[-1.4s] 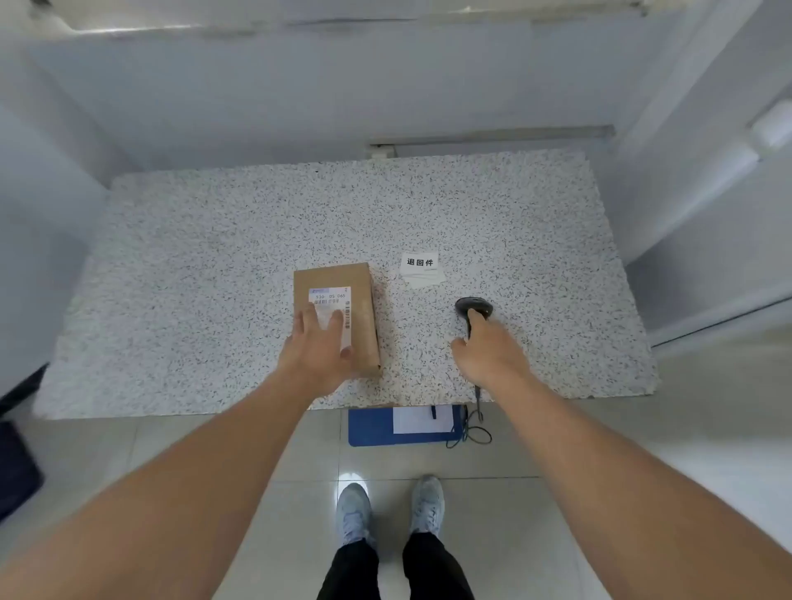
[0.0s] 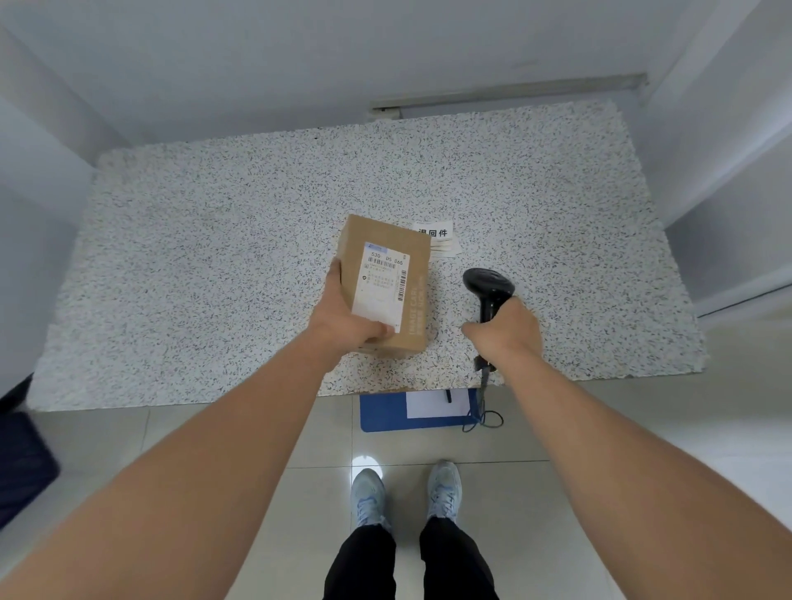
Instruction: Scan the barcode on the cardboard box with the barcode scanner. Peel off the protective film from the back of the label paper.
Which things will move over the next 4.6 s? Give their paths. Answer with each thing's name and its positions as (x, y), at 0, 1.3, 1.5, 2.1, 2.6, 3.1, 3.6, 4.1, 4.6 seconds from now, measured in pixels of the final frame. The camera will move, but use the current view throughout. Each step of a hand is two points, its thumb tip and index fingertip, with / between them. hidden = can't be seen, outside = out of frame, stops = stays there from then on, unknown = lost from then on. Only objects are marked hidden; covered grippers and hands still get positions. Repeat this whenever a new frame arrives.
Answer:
brown cardboard box: (385, 285) (392, 251) (391, 248) (388, 248) (382, 255) (369, 263) (365, 265) stops
black barcode scanner: (489, 303) (441, 269) (442, 268) (453, 267) (480, 270) (500, 293) (494, 297) (483, 314) (483, 314)
left hand: (390, 336)/(337, 265) (380, 302)/(336, 238) (381, 298)/(337, 236) (383, 297)/(337, 237) (380, 299)/(332, 246) (369, 305)/(319, 262) (361, 307)/(316, 270) (372, 262)/(344, 226) (405, 223)/(396, 199)
right hand: (464, 325)/(494, 317) (422, 285)/(422, 293) (424, 284)/(421, 296) (430, 292)/(426, 296) (459, 300)/(479, 282) (481, 315)/(493, 311) (471, 315)/(484, 318) (472, 260)/(521, 257) (453, 228)/(457, 220)

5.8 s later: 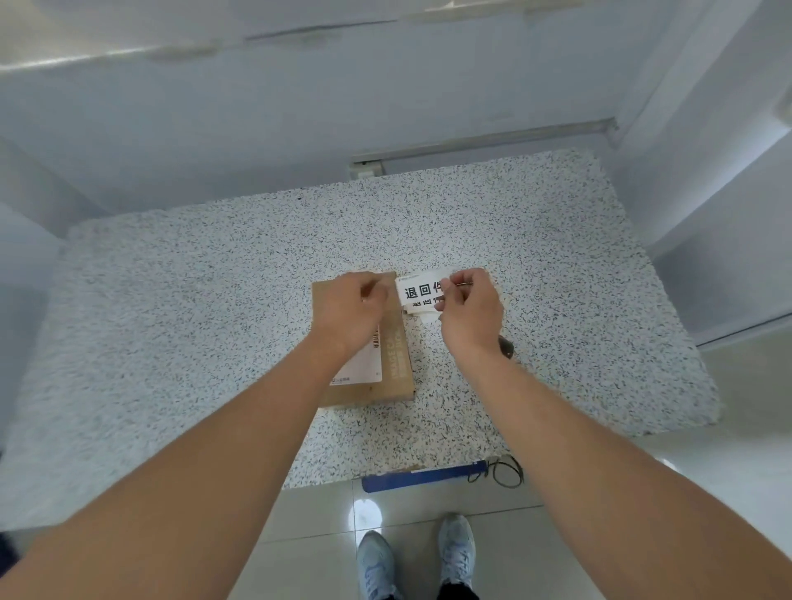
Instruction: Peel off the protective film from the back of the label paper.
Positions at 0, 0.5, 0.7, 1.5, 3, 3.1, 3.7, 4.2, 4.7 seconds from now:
white label with black characters: (423, 288) (393, 278) (388, 276) (382, 196) (437, 170) (440, 174) (450, 182) (463, 215) (474, 210)
left hand: (382, 281)/(390, 282) (357, 288)/(364, 300) (349, 287)/(358, 295) (352, 236)/(367, 243) (410, 205)/(423, 210) (411, 208)/(423, 213) (428, 212)/(445, 222) (427, 217)/(440, 230) (436, 206)/(444, 226)
right hand: (450, 280)/(451, 283) (429, 262)/(430, 267) (428, 259)/(429, 264) (384, 231)/(384, 213) (433, 208)/(435, 169) (440, 209)/(441, 175) (459, 209)/(454, 211) (465, 226)/(457, 217) (468, 214)/(468, 200)

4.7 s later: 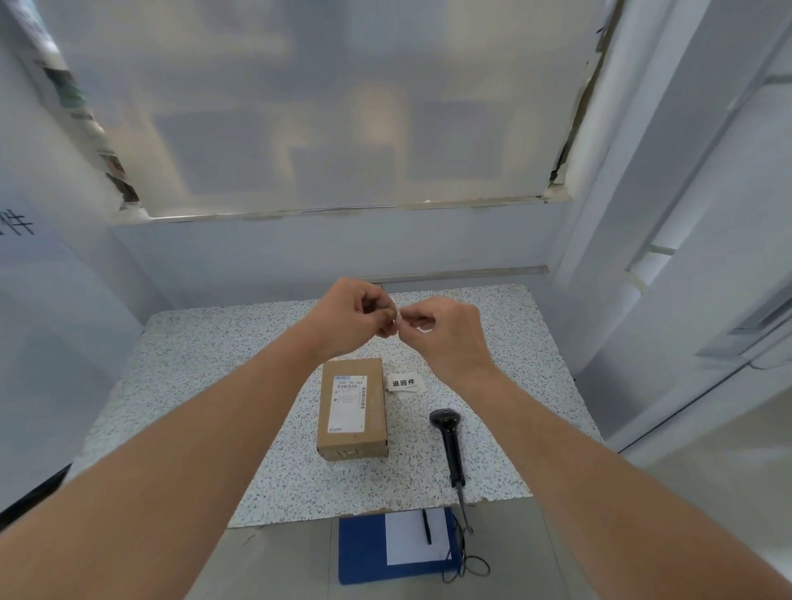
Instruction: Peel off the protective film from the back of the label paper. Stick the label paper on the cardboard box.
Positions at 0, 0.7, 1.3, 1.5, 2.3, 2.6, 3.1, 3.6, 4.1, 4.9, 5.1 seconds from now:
white label with black characters: (398, 317) (392, 320) (400, 323) (395, 325) (371, 380) (364, 388) (362, 385) (362, 378) (359, 376) (352, 365) (351, 365)
translucent backing film: hidden hidden (379, 330) (364, 338) (314, 395) (298, 413) hidden hidden hidden hidden hidden
left hand: (388, 315)/(391, 323) (385, 309)/(387, 320) (362, 326)/(364, 335) (341, 335)/(341, 346) (295, 407)/(288, 413) (292, 394)/(284, 420) (323, 384)/(320, 393) (359, 373)/(356, 381) (344, 373)/(342, 378) (339, 360)/(334, 367) (339, 359)/(333, 365)
right hand: (397, 318)/(399, 313) (393, 317)/(394, 312) (403, 329)/(403, 314) (407, 331)/(413, 317) (376, 382)/(376, 375) (371, 389)/(370, 384) (368, 387)/(367, 383) (362, 379)/(369, 363) (384, 369)/(378, 365) (369, 364)/(366, 370) (366, 359)/(365, 365)

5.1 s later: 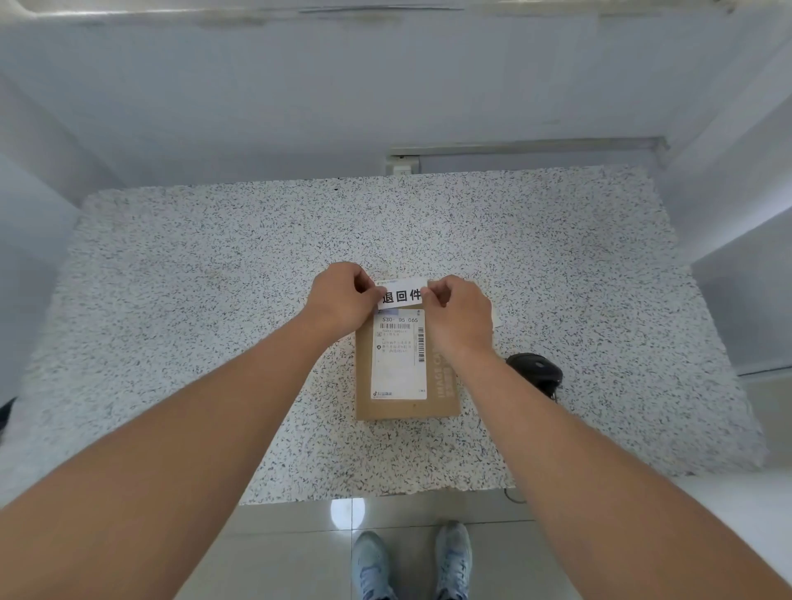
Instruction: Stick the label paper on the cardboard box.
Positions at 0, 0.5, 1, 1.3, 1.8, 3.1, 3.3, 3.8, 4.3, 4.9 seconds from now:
left hand: (382, 285)/(373, 293) (384, 289)/(372, 293) (385, 290)/(374, 295) (385, 291)/(374, 295) (384, 290)/(374, 292) (388, 291)/(367, 286) (383, 302)/(363, 289) (368, 308)/(358, 298) (385, 357)/(371, 315) (393, 400)/(375, 341)
right hand: (425, 286)/(423, 295) (418, 292)/(417, 293) (424, 298)/(421, 315) (422, 296)/(421, 308) (421, 292)/(419, 307) (409, 287)/(437, 289) (411, 295)/(436, 290) (435, 306)/(435, 298) (422, 357)/(431, 326) (411, 391)/(430, 346)

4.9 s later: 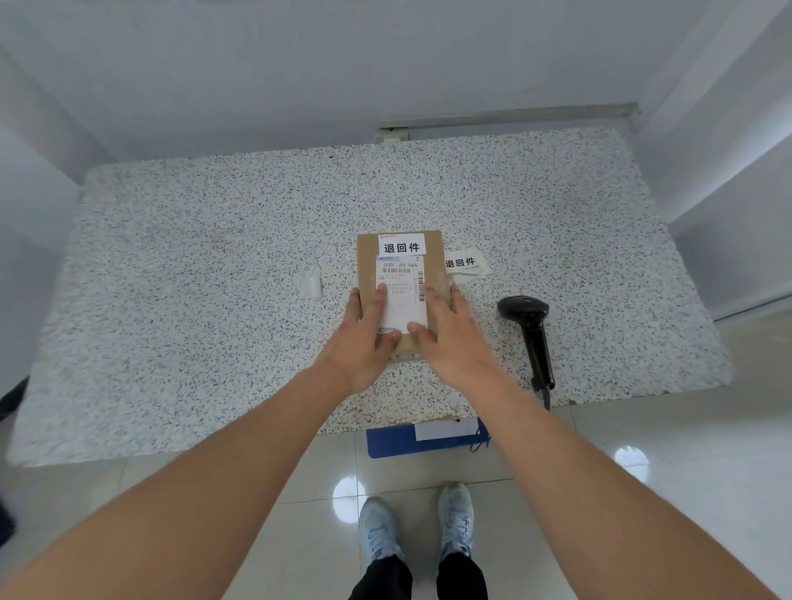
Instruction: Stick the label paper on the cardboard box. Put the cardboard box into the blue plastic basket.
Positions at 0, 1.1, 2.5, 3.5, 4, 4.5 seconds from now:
brown cardboard box: (402, 293) (435, 209) hidden hidden hidden hidden
white label with black characters: (402, 245) outside hidden hidden hidden hidden
left hand: (397, 331)/(377, 280) (426, 362)/(335, 188) unknown
right hand: (412, 322)/(428, 284) (478, 335)/(527, 164) unknown

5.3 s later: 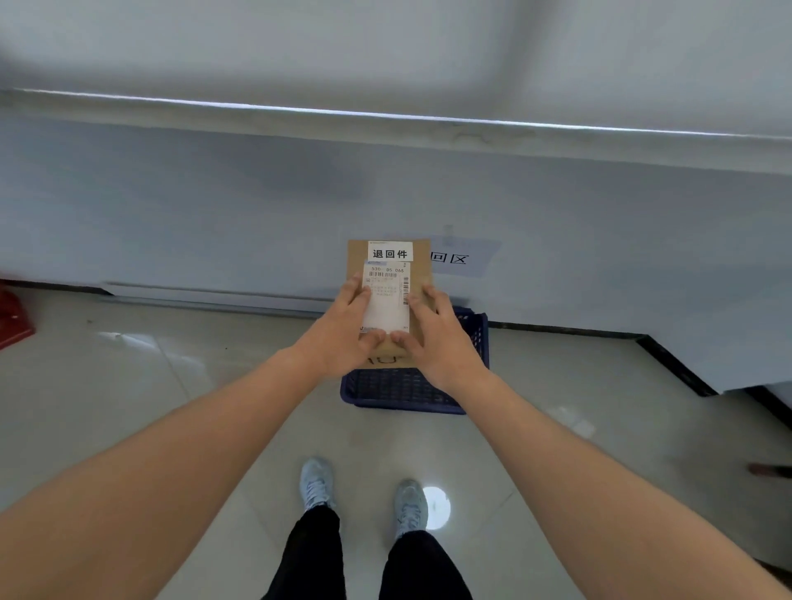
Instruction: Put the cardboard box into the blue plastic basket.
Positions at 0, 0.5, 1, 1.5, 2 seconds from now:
brown cardboard box: (389, 302) (383, 317) (386, 345) (385, 351) (385, 353)
white label with black characters: (390, 252) (389, 283) (389, 321) (386, 330) (386, 334)
left hand: (381, 329)/(360, 283) (371, 340)/(367, 304) (377, 365)/(374, 336) (380, 367)/(375, 341) (379, 372)/(378, 345)
right hand: (394, 333)/(411, 296) (383, 345)/(397, 320) (391, 368)/(399, 344) stops

